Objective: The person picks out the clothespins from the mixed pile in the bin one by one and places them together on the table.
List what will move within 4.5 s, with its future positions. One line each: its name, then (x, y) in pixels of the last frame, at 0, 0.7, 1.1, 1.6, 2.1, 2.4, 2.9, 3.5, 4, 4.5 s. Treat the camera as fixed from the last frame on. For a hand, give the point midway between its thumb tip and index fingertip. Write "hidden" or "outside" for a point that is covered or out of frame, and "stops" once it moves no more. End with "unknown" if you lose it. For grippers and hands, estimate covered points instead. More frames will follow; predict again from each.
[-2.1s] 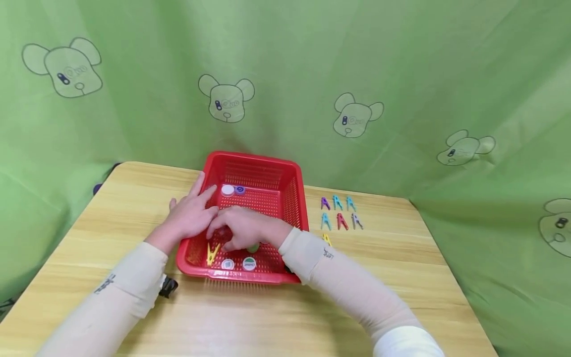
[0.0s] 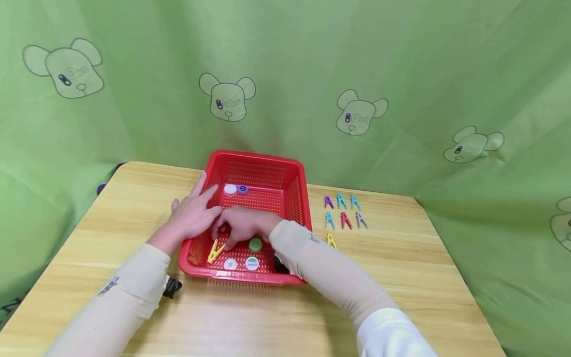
yellow clothespin: (215, 252) (224, 242) (231, 231) (238, 214) (257, 200) (270, 193) (297, 188) (319, 186) (338, 194) (349, 211)
right hand: (234, 243) (244, 237) (252, 227) (262, 213) (279, 203) (293, 196) (319, 195) (338, 194) (356, 204) (366, 220)

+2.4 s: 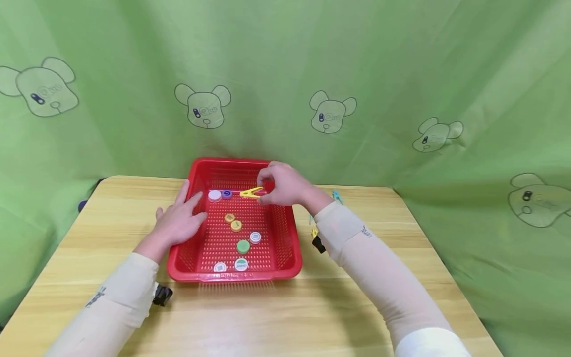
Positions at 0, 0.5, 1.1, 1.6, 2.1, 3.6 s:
yellow clothespin: (252, 193) (277, 187) (297, 183) (316, 190) (328, 205) (338, 237)
right hand: (274, 195) (298, 192) (317, 189) (334, 198) (345, 212) (354, 242)

